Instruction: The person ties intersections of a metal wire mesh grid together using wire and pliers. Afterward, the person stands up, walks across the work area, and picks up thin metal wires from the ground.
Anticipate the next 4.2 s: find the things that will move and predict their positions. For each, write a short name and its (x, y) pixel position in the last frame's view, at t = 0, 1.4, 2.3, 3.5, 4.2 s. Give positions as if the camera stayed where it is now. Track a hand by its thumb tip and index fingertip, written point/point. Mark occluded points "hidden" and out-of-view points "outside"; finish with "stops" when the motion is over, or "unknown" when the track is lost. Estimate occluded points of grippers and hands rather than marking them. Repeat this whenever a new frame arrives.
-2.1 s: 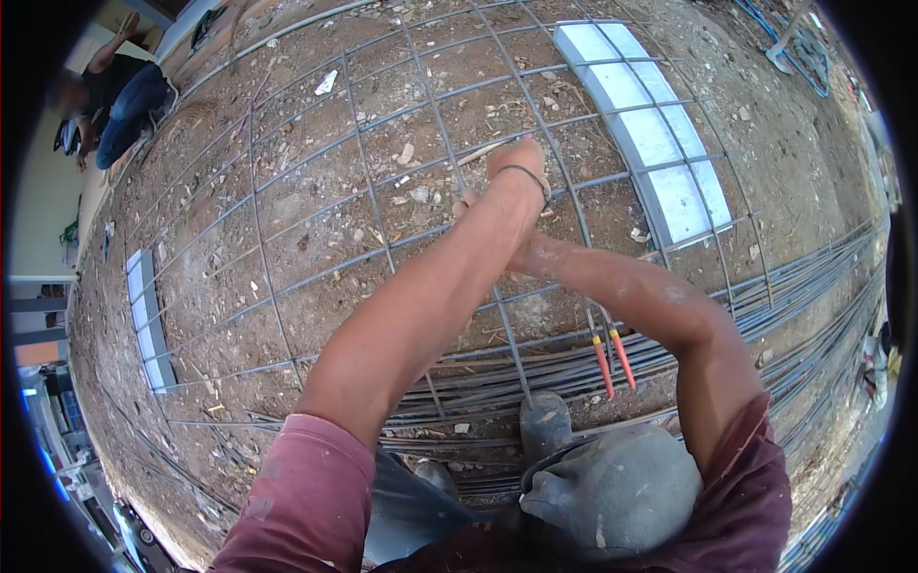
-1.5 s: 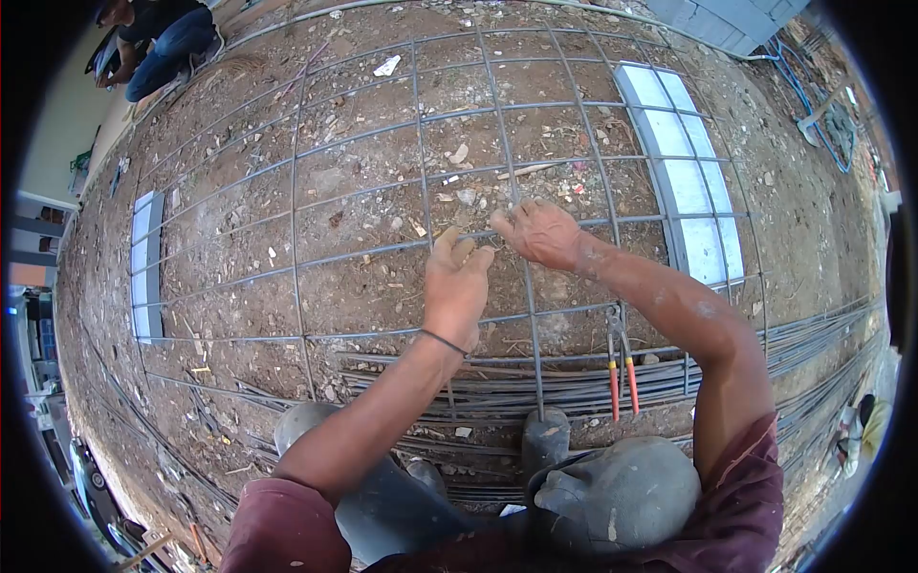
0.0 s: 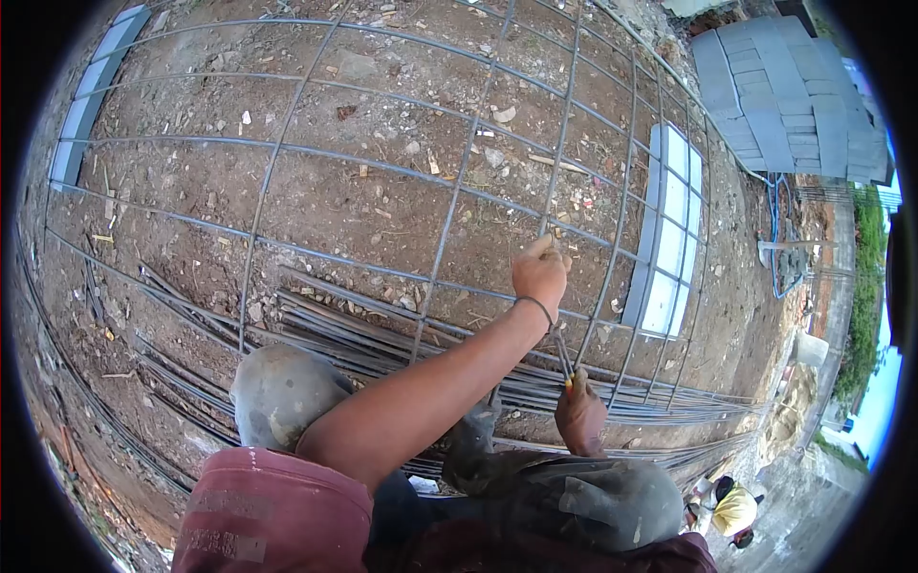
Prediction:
pliers with orange and yellow handles: (568, 375) (599, 233) (602, 247) (586, 240) (602, 232)
left hand: (555, 246)/(549, 234) (572, 264)/(559, 233) (584, 221)/(583, 228) (584, 212)/(577, 235) (571, 199)/(586, 207)
right hand: (569, 386)/(584, 365) (619, 233)/(623, 220) (612, 261)/(623, 254) (613, 259)/(624, 249) (628, 238)/(636, 232)

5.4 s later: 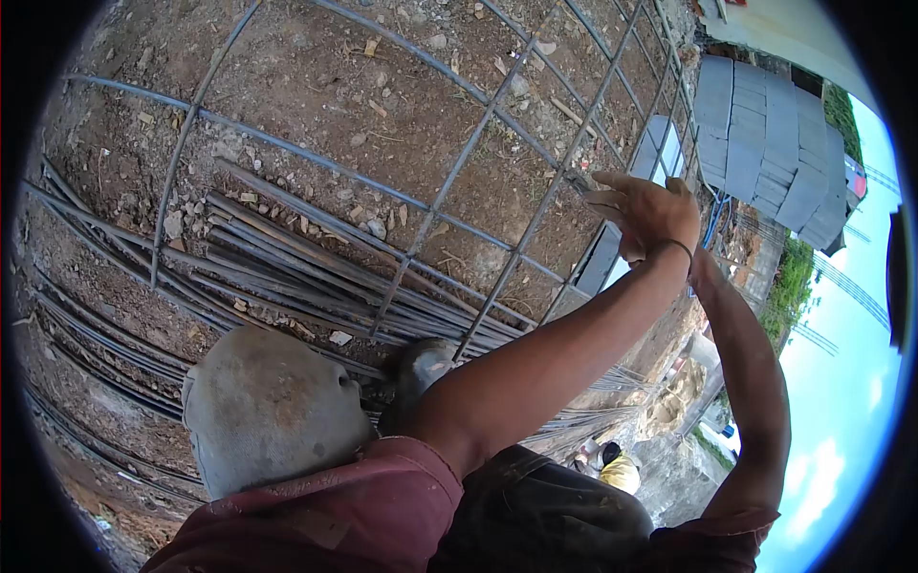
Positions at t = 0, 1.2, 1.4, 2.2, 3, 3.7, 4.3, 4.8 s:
pliers with orange and yellow handles: (600, 201) (581, 295) (604, 309) (713, 380) (613, 350) (632, 340) (626, 343) (630, 351)
left hand: (650, 175)/(588, 175) (736, 240)/(734, 217) (712, 271)/(697, 228) (728, 352)/(703, 346) (708, 280)/(688, 277) (727, 326)/(706, 313) (715, 358)/(693, 347) (591, 444)/(575, 438)
right hand: (643, 216)/(633, 199) (577, 304)/(574, 319) (661, 336)/(649, 341) (713, 381)/(699, 365) (619, 352)/(616, 332) (640, 338)/(633, 329) (632, 338)/(624, 336) (637, 344)/(623, 343)

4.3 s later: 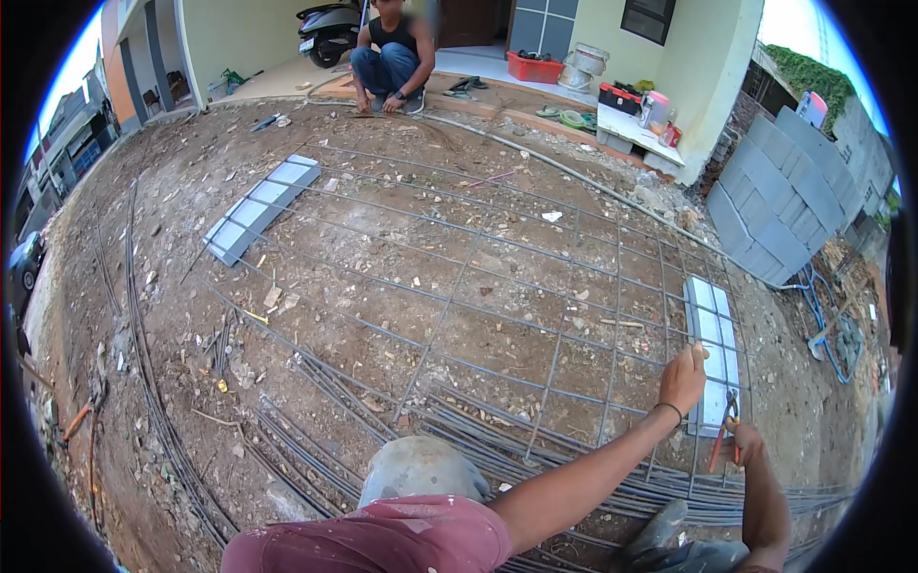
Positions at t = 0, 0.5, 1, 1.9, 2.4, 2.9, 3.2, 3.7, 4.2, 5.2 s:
pliers with orange and yellow handles: (727, 425) (732, 427) (713, 438) (698, 368) (686, 365) (685, 365) (675, 358) (735, 380) (758, 414) (746, 405)
left hand: (698, 340)/(701, 355) (711, 487)/(699, 494) (653, 553)/(650, 549) (660, 535)/(653, 533) (655, 533)/(650, 531) (655, 536)/(649, 532) (654, 534)/(649, 531) (665, 535)/(655, 533) (656, 547)/(656, 545) (666, 556)/(658, 553)
right hand: (727, 417)/(724, 423) (730, 416)/(726, 428) (706, 434)/(707, 447) (692, 371)/(691, 384) (679, 370)/(681, 381) (680, 369)/(682, 381) (670, 370)/(677, 378) (734, 391)/(732, 396) (758, 414)/(757, 428) (747, 416)/(749, 423)

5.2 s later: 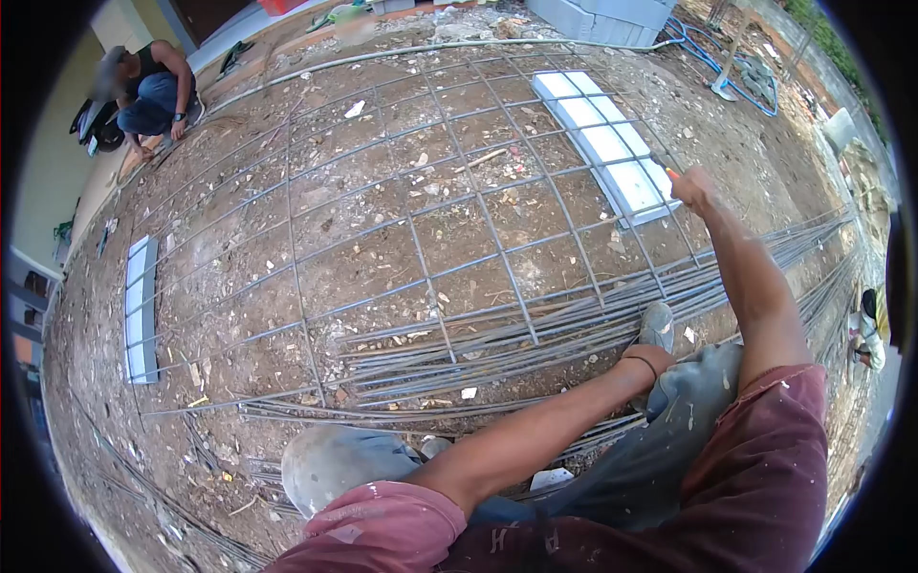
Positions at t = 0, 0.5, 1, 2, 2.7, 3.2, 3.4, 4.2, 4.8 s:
pliers with orange and yellow handles: (670, 173) (646, 167) (639, 167) (623, 168) (550, 162) (554, 161) (579, 151) (759, 130) hidden
left hand: (674, 385)/(664, 382) (73, 145)/(133, 136) (676, 369)/(666, 367) (665, 373)/(657, 367) (654, 336)/(646, 335) (664, 275)/(659, 286) (663, 275)/(660, 296) unknown
right hand: (679, 185)/(686, 191) (656, 181)/(660, 170) (650, 185)/(656, 175) (635, 185)/(641, 175) (552, 175)/(552, 179) (553, 181)/(556, 179) (562, 166)/(564, 165) unknown

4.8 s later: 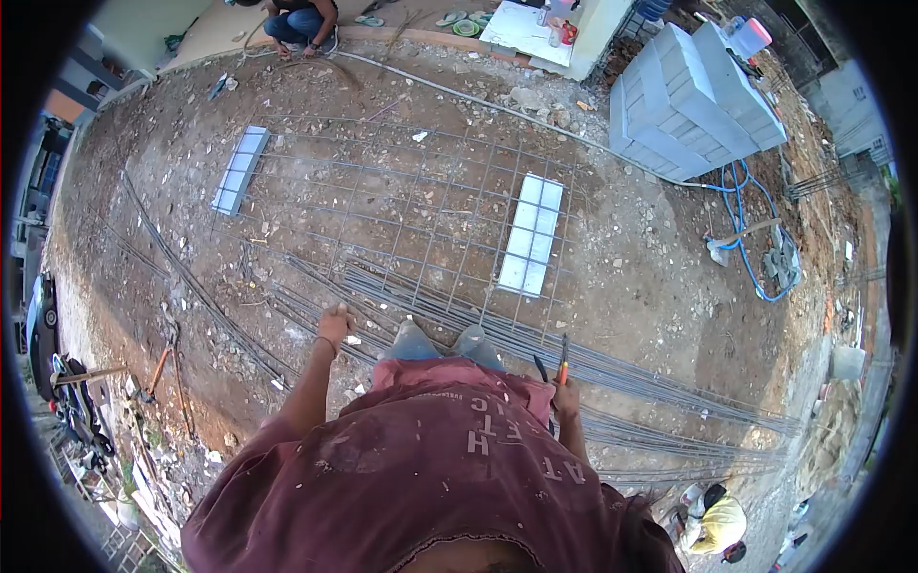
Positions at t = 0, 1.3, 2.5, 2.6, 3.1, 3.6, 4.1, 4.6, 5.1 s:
left hand: (342, 297)/(354, 311) (326, 304)/(336, 313) (356, 316)/(365, 323) (353, 335)/(363, 339) (350, 350)/(362, 356) (352, 359)/(363, 356) (334, 337)/(345, 344) (328, 303)/(336, 310) (337, 358)/(346, 364)
right hand: (551, 376)/(552, 379) (488, 415)/(489, 424) (511, 417)/(511, 425) (514, 416)/(514, 425) (524, 406)/(524, 413) (526, 402)/(525, 410) (500, 428)/(499, 436) (496, 440)/(494, 448) (526, 420)/(524, 428)

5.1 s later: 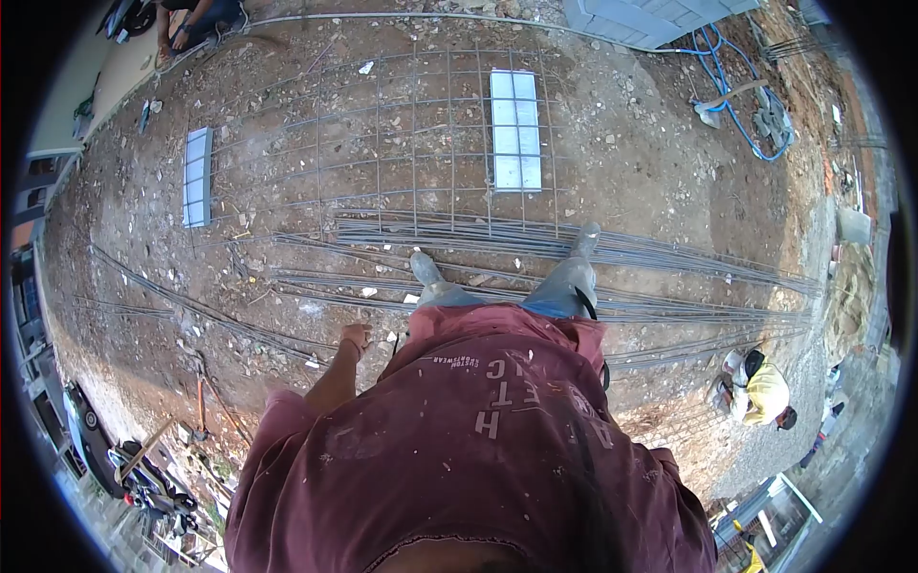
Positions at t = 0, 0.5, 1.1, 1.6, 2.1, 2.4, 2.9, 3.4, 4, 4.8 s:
pliers with orange and yellow handles: hidden (669, 242) hidden hidden (689, 54) (683, 53) (688, 46) (694, 39) hidden hidden
left hand: (361, 321)/(371, 323) (478, 283)/(485, 283) (595, 277)/(600, 275) (722, 287)/(717, 288) (722, 188)/(717, 187) (741, 185)/(738, 181) (739, 189)/(736, 186) (730, 174)/(729, 172) (734, 174)/(729, 178) (710, 237)/(710, 235)
right hand: (570, 324)/(570, 333) (661, 244)/(664, 249) (687, 197)/(692, 201) (715, 114)/(713, 111) (697, 63)/(694, 61) (682, 59)/(685, 63) (705, 82)/(705, 84) (696, 50)/(699, 49) (700, 54)/(700, 56) (698, 79)/(699, 80)

